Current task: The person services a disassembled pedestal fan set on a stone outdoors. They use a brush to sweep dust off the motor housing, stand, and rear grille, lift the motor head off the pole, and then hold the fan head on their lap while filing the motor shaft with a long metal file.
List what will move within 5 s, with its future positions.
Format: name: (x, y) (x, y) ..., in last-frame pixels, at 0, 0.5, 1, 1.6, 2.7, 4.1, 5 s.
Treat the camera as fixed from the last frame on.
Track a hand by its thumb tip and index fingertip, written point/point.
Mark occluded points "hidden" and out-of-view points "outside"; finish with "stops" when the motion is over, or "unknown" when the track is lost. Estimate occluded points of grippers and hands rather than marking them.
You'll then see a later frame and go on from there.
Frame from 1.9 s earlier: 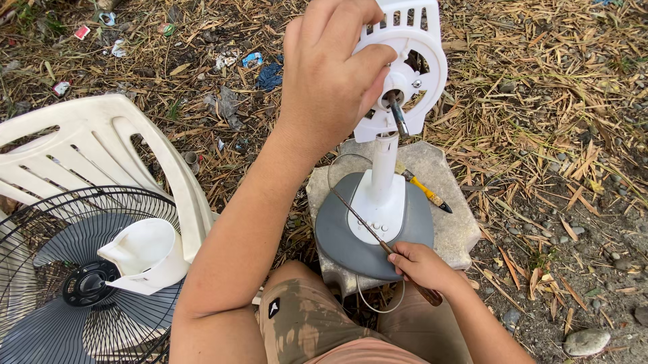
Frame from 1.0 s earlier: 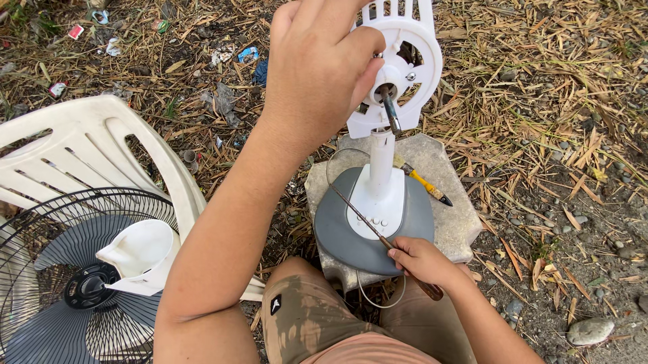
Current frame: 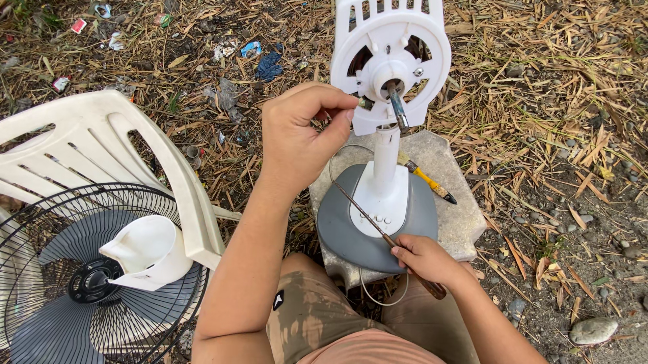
long screwdriver with brown handle: (397, 249) (397, 248) (396, 250) (396, 249) (394, 251) (395, 250) (588, 240)
small silver screw: (355, 107) (360, 96) (354, 86) (359, 88) hidden (377, 52) (390, 52)
left hand: (347, 113)/(350, 102) (352, 99)/(352, 90) (353, 90)/(350, 77) (353, 90)/(353, 79) (372, 54)/(371, 47) (369, 68)/(365, 43) (382, 58)/(383, 47)
right hand: (393, 250)/(403, 260) (393, 250)/(403, 260) (392, 251)/(402, 260) (392, 250)/(402, 259) (389, 251)/(400, 261) (389, 250)/(399, 259) (597, 275)/(591, 244)

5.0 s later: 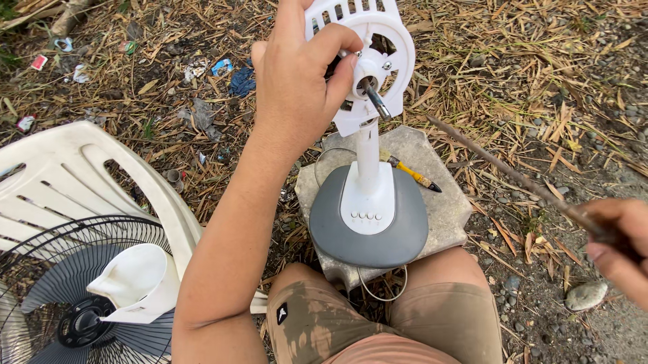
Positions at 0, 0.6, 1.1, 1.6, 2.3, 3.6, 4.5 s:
long screwdriver with brown handle: (567, 210) (532, 126) (547, 128) (556, 118) (573, 118) (571, 121) (554, 131)
white fan motor head with slotted cover: (366, 65) (369, 60) (374, 61) (378, 60) stops
small silver screw: (358, 54) (362, 52) (367, 51) (372, 50) (374, 52) (373, 53) (378, 50)
left hand: (351, 60)/(351, 49) (358, 60)/(358, 47) (364, 64)/(366, 45) (369, 61)/(373, 40) (372, 63)/(370, 45) (370, 65)/(369, 48) (373, 62)/(376, 44)
right hand: (581, 242)/(570, 213) (589, 174)/(573, 117) (599, 171)/(615, 155) (607, 202)/(625, 192) (632, 173)/outside (627, 158)/(642, 171) (608, 174)/(637, 168)

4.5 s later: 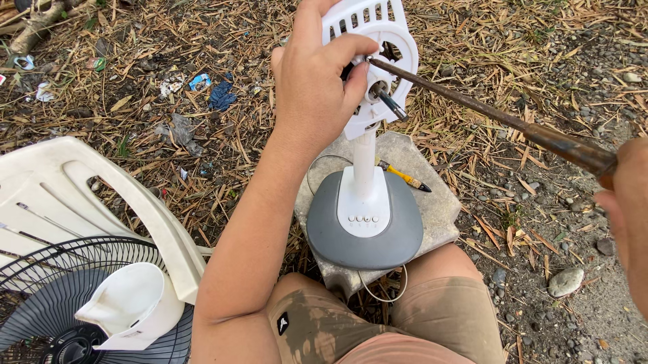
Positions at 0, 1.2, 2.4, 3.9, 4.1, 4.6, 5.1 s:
long screwdriver with brown handle: (526, 129) (539, 120) (486, 145) (501, 152) (495, 152) (548, 180) (513, 174)
white fan motor head with slotted cover: (372, 69) (373, 68) (352, 69) (339, 69) stops
small silver screw: (368, 59) (368, 59) (343, 61) (330, 62) (331, 63) hidden hidden
left hand: (363, 70)/(366, 54) (365, 67)/(364, 55) (344, 69)/(344, 52) (327, 69)/(332, 55) (328, 70)/(330, 56) (326, 75)/(331, 63) (324, 70)/(323, 60)
right hand: (577, 166)/(600, 159) (593, 139)/(608, 118) (564, 209)/(573, 178) (534, 145)/(493, 160) (518, 167)/(488, 154) (534, 225)/(556, 189) (519, 215)/(532, 196)

